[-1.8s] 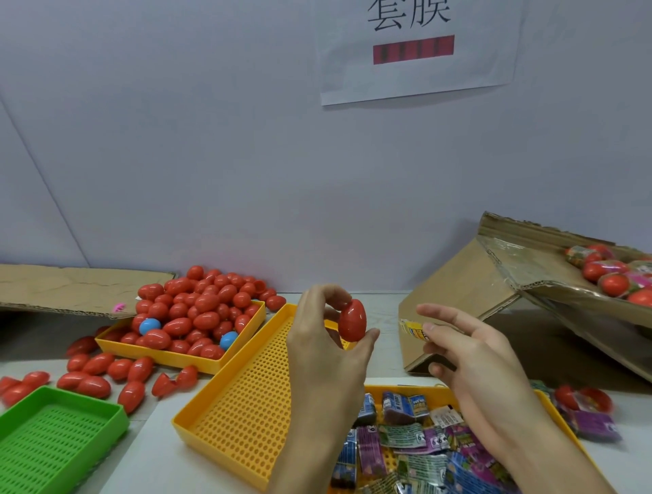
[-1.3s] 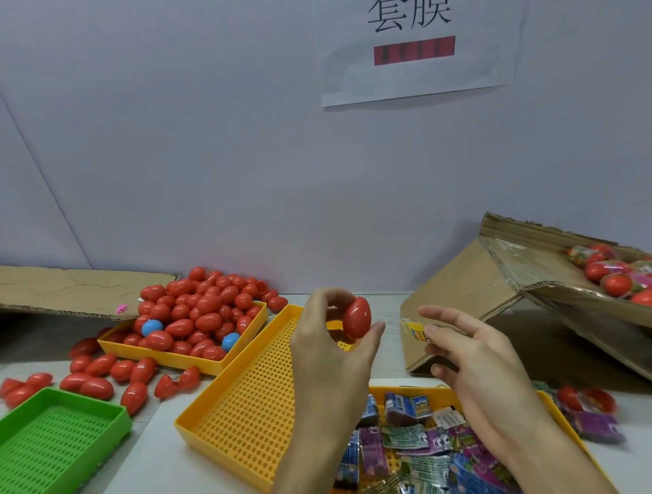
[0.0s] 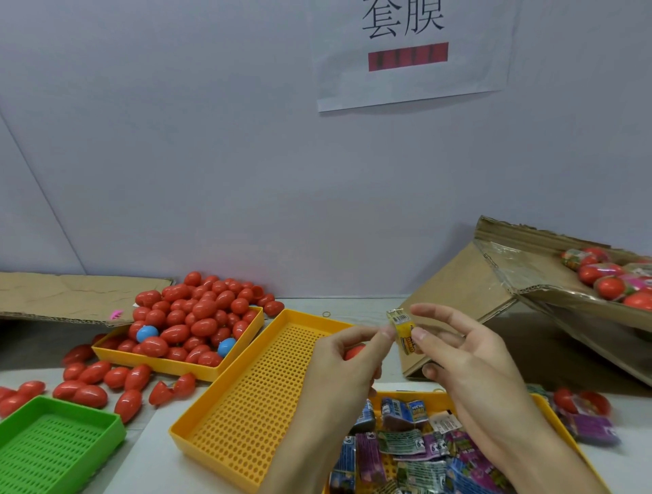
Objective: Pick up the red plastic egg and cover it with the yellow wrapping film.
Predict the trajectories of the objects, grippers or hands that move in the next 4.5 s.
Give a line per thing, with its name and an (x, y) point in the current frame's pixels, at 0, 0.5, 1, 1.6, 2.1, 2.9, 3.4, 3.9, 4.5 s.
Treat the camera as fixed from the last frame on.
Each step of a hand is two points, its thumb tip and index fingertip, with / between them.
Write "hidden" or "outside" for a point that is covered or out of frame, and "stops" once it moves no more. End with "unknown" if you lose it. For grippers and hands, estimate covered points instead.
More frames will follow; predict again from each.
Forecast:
red plastic egg: (354, 352) (360, 355) (360, 354) (368, 359) (358, 352) (375, 356) (395, 348) (396, 342) (386, 335)
yellow wrapping film: (402, 330) (393, 341) (397, 346) (393, 352) (385, 346) (418, 343) (420, 328) (412, 327) (406, 328)
left hand: (397, 323)/(405, 339) (397, 349)/(395, 324) (391, 340)/(395, 332) (387, 352)/(396, 336) (379, 341)/(385, 334) (414, 359)/(405, 341) (405, 353)/(404, 335) (414, 349)/(403, 332) (404, 351)/(385, 316)
right hand: (409, 328)/(407, 307) (402, 334)/(398, 306) (401, 334)/(397, 308) (396, 334)/(394, 306) (396, 337)/(384, 341) (423, 329)/(413, 336) (428, 319)/(421, 321) (419, 325)/(413, 326) (422, 336)/(410, 323)

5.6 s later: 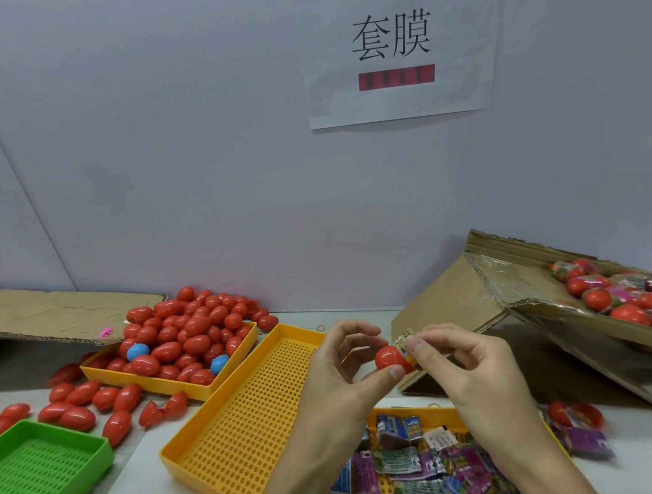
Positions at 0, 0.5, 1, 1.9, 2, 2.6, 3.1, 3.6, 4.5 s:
red plastic egg: (393, 359) (391, 360) (398, 365) (380, 347) (378, 345) (386, 349) (377, 348) (381, 353) (383, 348)
yellow wrapping film: (405, 346) (402, 352) (400, 350) (385, 335) (383, 334) (386, 339) stops
left hand: (407, 371)/(386, 337) (406, 373)/(383, 337) (405, 358)/(407, 338) (374, 335)/(377, 324) (373, 334)/(376, 324) (390, 334)/(380, 334) (402, 348)/(401, 332) (374, 329)/(391, 327) (382, 331)/(408, 350)
right hand: (413, 345)/(400, 346) (410, 350)/(395, 352) (405, 351)/(392, 351) (414, 341)/(399, 334) (412, 345)/(397, 337) (366, 371)/(386, 342) (377, 378)/(382, 335) (360, 378)/(376, 341) (371, 371)/(377, 326)

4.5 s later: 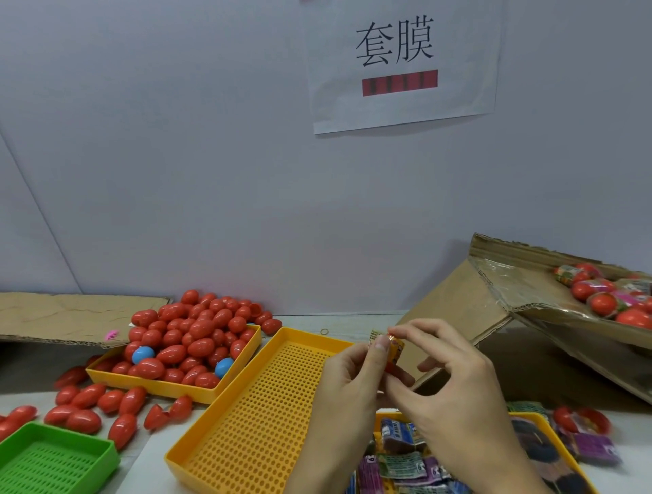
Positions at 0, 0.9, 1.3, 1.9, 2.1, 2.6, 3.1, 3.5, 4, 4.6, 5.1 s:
red plastic egg: (388, 352) (371, 355) (379, 356) (392, 354) (387, 357) (389, 359) (387, 354) (393, 353) (393, 356) (388, 349) (388, 347)
yellow wrapping film: (389, 346) (370, 349) (378, 352) (392, 355) (385, 355) (389, 360) (388, 353) (394, 353) (394, 356) (388, 348) (388, 345)
left hand: (387, 336)/(413, 354) (397, 344)/(409, 362) (404, 349)/(408, 369) (382, 331)/(420, 359) (395, 340)/(413, 364) (383, 337)/(413, 352) (375, 338)/(388, 348) (380, 336)/(400, 349) (388, 338)/(402, 352) (412, 356)/(390, 346) (409, 349)/(393, 345)
right hand: (376, 375)/(381, 331) (372, 382)/(371, 338) (382, 380)/(377, 332) (377, 378)/(384, 329) (381, 383)/(378, 336) (371, 386)/(379, 338) (368, 387)/(381, 339) (373, 376)/(388, 331) (375, 374)/(382, 326) (384, 372)/(387, 334) (385, 365)/(386, 327)

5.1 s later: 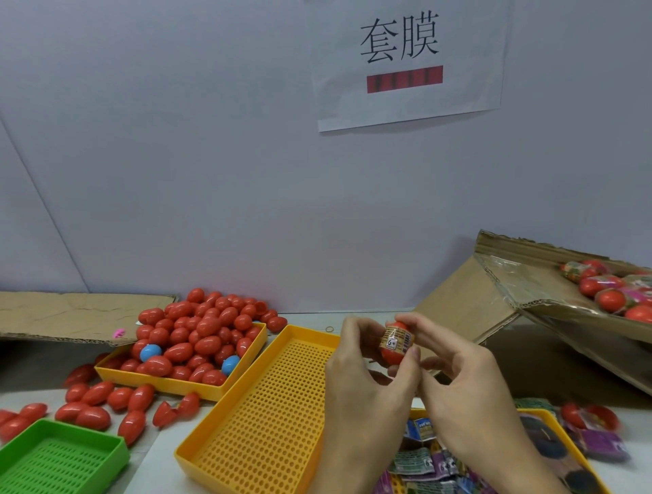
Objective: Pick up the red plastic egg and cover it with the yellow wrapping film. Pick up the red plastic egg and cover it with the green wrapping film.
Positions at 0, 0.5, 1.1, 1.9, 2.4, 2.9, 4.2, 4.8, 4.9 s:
red plastic egg: (395, 343) (401, 339) (363, 332) (348, 344) (453, 311) (577, 273) stops
yellow wrapping film: (395, 341) (402, 336) (363, 331) (348, 344) (454, 310) (578, 271) stops
left hand: (417, 346)/(401, 341) (390, 328)/(426, 346) (363, 331)/(399, 339) (363, 340)/(353, 339) unknown
right hand: (392, 361)/(394, 323) (381, 371)/(395, 315) (440, 337)/(411, 302) (421, 338)/(397, 339) unknown

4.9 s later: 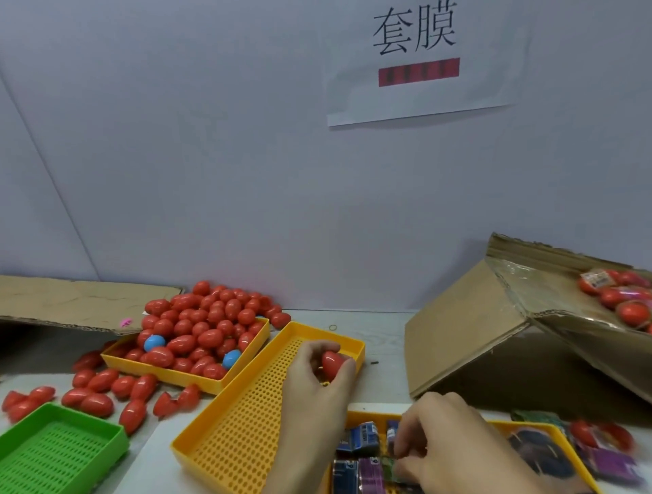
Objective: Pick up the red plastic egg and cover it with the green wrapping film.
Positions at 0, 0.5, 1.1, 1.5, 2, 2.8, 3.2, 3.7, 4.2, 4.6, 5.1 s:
red plastic egg: (334, 365) (335, 361) (333, 359) (334, 359) (344, 350) (348, 351) (344, 344) (343, 342) (333, 329) (329, 329) (339, 342)
left hand: (355, 357)/(346, 347) (356, 351)/(352, 346) (352, 350)/(352, 344) (355, 349)/(353, 341) (370, 346)/(352, 331) (377, 357)/(360, 332) (384, 355)/(355, 327) (386, 352)/(350, 324) (314, 317)/(349, 323) (309, 317)/(355, 320) (365, 338)/(341, 328)
right hand: (380, 460)/(386, 451) (386, 464)/(384, 440) (384, 467)/(385, 432) (373, 457)/(378, 435) (380, 475)/(377, 455) (372, 473)/(372, 462) (369, 474)/(365, 461) (370, 477)/(373, 470) (370, 473)/(371, 464) (368, 465)/(366, 461) (370, 463)/(370, 461)

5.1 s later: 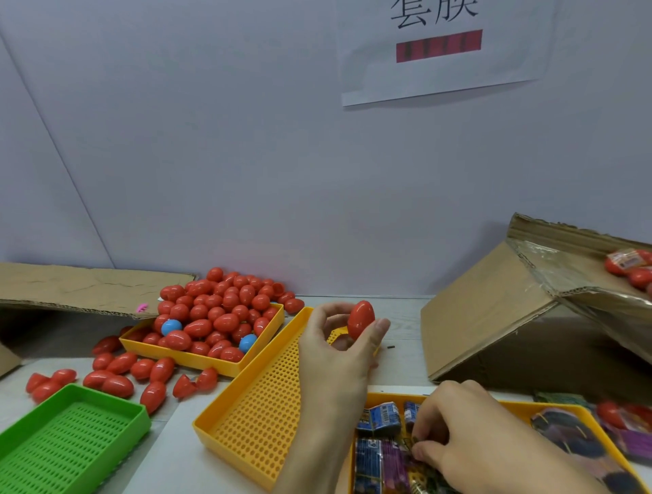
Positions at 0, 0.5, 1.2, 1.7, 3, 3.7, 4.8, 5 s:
red plastic egg: (361, 321) (363, 339) (381, 360) (385, 362) (383, 361) (370, 351) (376, 355) (378, 356)
green wrapping film: (414, 447) (431, 367) (431, 365) (435, 370) (424, 355) (414, 346) (423, 353) (426, 351)
left hand: (388, 317)/(362, 307) (382, 344)/(385, 333) (433, 347)/(428, 375) (439, 349)/(425, 385) (423, 353)/(419, 343) (404, 330)/(411, 329) (416, 337)/(422, 345) (422, 336)/(428, 344)
right hand: (394, 441)/(394, 439) (436, 363)/(431, 371) (444, 338)/(426, 362) (443, 351)/(420, 329) (432, 336)/(424, 308) (423, 336)/(416, 328) (432, 337)/(409, 337) (436, 333)/(412, 332)

